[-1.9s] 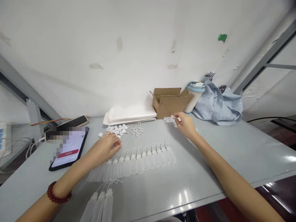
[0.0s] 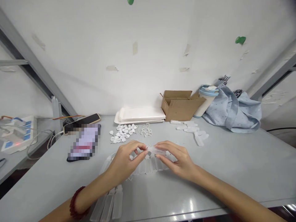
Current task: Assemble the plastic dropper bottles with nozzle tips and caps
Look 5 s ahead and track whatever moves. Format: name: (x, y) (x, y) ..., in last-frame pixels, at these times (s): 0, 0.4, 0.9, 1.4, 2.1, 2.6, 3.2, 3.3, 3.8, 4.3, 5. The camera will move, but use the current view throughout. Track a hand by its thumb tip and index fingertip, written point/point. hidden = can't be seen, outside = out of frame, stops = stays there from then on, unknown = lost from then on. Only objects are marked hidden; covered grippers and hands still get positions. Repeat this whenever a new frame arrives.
translucent dropper bottle: (157, 150) (157, 151) (158, 151) (160, 149) (158, 150) (158, 163) (156, 166) (156, 166) (152, 165) (128, 213) (127, 200)
thin white nozzle tip with tether: (146, 150) (147, 150) (150, 141) (151, 141) (154, 140) (155, 139) (155, 143) (155, 143) (153, 141) (134, 178) hidden
left hand: (146, 151)/(148, 152) (147, 155)/(151, 148) (148, 161)/(158, 147) (149, 164)/(158, 148) (146, 157)/(157, 152) (154, 169)/(162, 155) (155, 172)/(160, 153) (155, 172)/(160, 154) (147, 171)/(158, 154) outside/(141, 201) (118, 210)/(133, 194)
right hand: (160, 156)/(154, 149) (159, 157)/(154, 150) (159, 155)/(154, 146) (160, 153)/(156, 141) (158, 156)/(151, 148) (158, 156)/(149, 155) (156, 162)/(146, 161) (156, 164)/(145, 160) (155, 174)/(145, 157) (159, 156)/(152, 151) (156, 158)/(152, 154)

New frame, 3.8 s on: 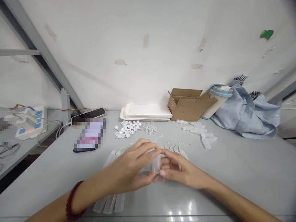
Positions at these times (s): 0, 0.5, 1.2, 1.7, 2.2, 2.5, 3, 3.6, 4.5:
translucent dropper bottle: (156, 163) (130, 210) (129, 196) (127, 198) (128, 201) stops
translucent dropper bottle: (188, 128) (188, 128) (188, 128) (188, 128) (187, 127) (187, 127) (187, 127) (186, 128) (177, 139)
thin white nozzle tip with tether: (158, 139) (136, 174) hidden hidden (132, 174) stops
thin white nozzle tip with tether: hidden hidden hidden hidden hidden hidden (149, 127) (135, 125) (140, 132)
left hand: (151, 169)/(164, 153) (116, 216)/(143, 199) (119, 203)/(135, 190) (119, 207)/(138, 190) (145, 139)/(147, 137) (149, 132)/(148, 135) (148, 126)/(147, 131) (133, 128)/(132, 126) (137, 134)/(138, 134)
right hand: (159, 173)/(149, 154) (164, 155)/(156, 149) (161, 157)/(156, 152) (168, 147)/(163, 143) (181, 127)/(178, 124) (186, 128)/(181, 124) (187, 128)/(183, 126) (196, 133)/(185, 128) (175, 140)/(169, 134)

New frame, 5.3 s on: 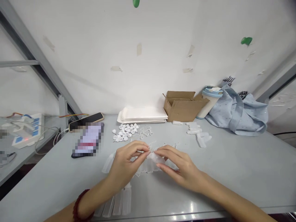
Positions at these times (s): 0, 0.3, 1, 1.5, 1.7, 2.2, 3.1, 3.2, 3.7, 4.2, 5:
translucent dropper bottle: (157, 158) (158, 156) (157, 157) (158, 155) (157, 155) (157, 158) (150, 203) (147, 207) (139, 198) (136, 197) (136, 198)
left hand: (148, 152)/(150, 152) (146, 155)/(152, 153) (146, 163)/(156, 161) (147, 164)/(155, 163) (146, 165)/(156, 165) (155, 170)/(156, 152) (150, 219)/(150, 193) (148, 221)/(148, 194) (129, 206)/(133, 196) (130, 208)/(133, 195) (130, 205)/(131, 196)
right hand: (160, 165)/(153, 154) (159, 163)/(153, 151) (159, 163)/(153, 150) (160, 160)/(156, 148) (159, 161)/(156, 149) (158, 165)/(156, 152) (161, 154)/(161, 145) (162, 153)/(161, 145) (161, 155)/(159, 150) (161, 157)/(158, 151) (162, 156)/(158, 153)

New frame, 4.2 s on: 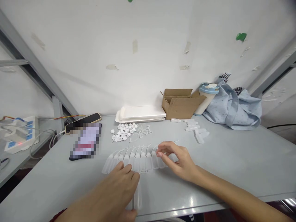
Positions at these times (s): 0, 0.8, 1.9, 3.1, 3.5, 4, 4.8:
translucent dropper bottle: (176, 120) (176, 120) (176, 120) (176, 122) (177, 123) (177, 126) (159, 160)
thin white nozzle tip with tether: hidden hidden (130, 144) (127, 136) (130, 137) (136, 141) (143, 154)
left hand: (132, 206)/(134, 194) (132, 204)/(132, 195) (122, 146)/(131, 144) (127, 138)/(128, 139) (132, 139)/(129, 135) (137, 142)/(134, 142) (151, 161)/(151, 164)
right hand: (162, 154)/(158, 149) (162, 154)/(158, 151) (174, 127)/(171, 127) (178, 125)/(173, 123) (176, 127)/(172, 123) (172, 127)/(170, 125) (153, 166)/(151, 154)

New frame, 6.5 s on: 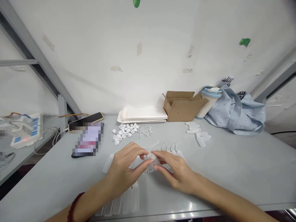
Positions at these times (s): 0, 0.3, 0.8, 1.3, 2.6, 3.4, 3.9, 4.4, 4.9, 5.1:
translucent dropper bottle: (155, 160) (155, 160) (154, 165) (152, 180) (143, 197) stops
thin white nozzle tip with tether: (152, 146) (153, 143) (156, 146) hidden hidden hidden (145, 174) stops
left hand: (149, 158)/(149, 157) (154, 168)/(156, 159) (154, 174)/(157, 158) (152, 192)/(154, 174) (145, 221)/(138, 195) outside/(139, 192) (140, 147)/(141, 140) (140, 142)/(143, 142) (132, 140)/(138, 136) (131, 140)/(137, 135)
right hand: (157, 168)/(151, 154) (155, 164)/(152, 156) (154, 166)/(156, 161) (163, 147)/(169, 159) (164, 143)/(167, 157) (163, 145)/(168, 159) (170, 133)/(174, 144) (174, 130)/(180, 138) (197, 129)/(188, 128) (199, 130)/(190, 128)

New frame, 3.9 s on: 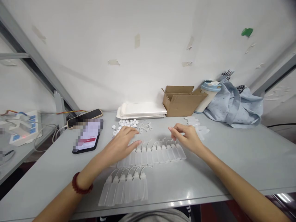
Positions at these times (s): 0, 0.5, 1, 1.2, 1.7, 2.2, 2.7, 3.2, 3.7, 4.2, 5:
translucent dropper bottle: (189, 118) (189, 118) (190, 120) (192, 123) (189, 125) (158, 152) (155, 154) (156, 152) (157, 150) (156, 156) (156, 199)
thin white nozzle tip with tether: hidden (141, 131) (135, 129) (136, 129) (137, 130) (149, 143) (151, 146) (152, 145) (152, 136) (154, 133) hidden
left hand: (140, 142)/(141, 135) (140, 137)/(143, 137) (132, 135)/(138, 132) (132, 135)/(137, 131) (132, 136)/(138, 133) (144, 148)/(148, 142) (147, 153)/(154, 153) (146, 152)/(157, 151) (143, 158)/(155, 158) (155, 164)/(158, 150) (156, 218)/(155, 194)
right hand: (170, 128)/(174, 138) (174, 125)/(179, 133) (196, 123)/(188, 123) (199, 125)/(190, 123) (191, 128)/(186, 126) (159, 155)/(155, 149) (157, 158)/(153, 148) (157, 155)/(153, 146) (158, 150)/(157, 145) (160, 153)/(155, 148) (168, 132)/(167, 133)

